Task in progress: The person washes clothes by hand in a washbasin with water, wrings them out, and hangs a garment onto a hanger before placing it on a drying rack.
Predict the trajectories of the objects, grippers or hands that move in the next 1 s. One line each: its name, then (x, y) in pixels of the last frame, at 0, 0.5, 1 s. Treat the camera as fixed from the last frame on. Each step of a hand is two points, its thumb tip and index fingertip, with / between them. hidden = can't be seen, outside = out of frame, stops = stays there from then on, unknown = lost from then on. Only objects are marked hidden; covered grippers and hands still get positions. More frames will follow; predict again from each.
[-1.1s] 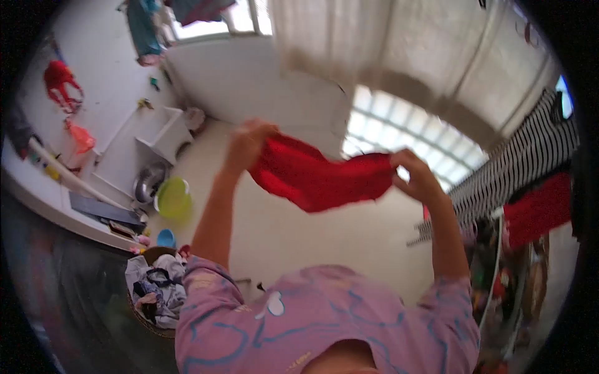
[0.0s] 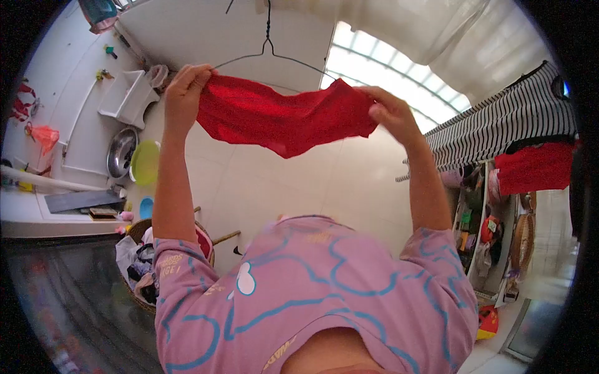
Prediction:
red underwear with wire hanger: (285, 118) (338, 107) (512, 46)
left hand: (207, 74)/(210, 70) (223, 75)/(223, 61) (230, 153)/(234, 149)
right hand: (369, 103)/(356, 92) (420, 91)/(409, 89) (536, 73)/(533, 68)

